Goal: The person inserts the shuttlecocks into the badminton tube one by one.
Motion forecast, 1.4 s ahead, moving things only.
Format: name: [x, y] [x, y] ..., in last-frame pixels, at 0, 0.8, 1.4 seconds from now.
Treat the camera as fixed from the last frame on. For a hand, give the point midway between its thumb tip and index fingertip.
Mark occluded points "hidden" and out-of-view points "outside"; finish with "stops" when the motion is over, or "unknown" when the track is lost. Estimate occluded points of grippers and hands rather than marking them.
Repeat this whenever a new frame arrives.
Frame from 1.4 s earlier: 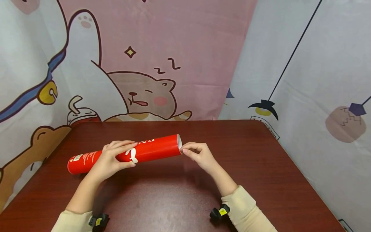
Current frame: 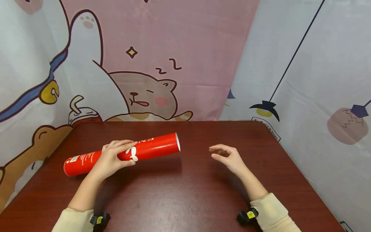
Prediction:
right hand: [215, 153] [224, 154] unknown

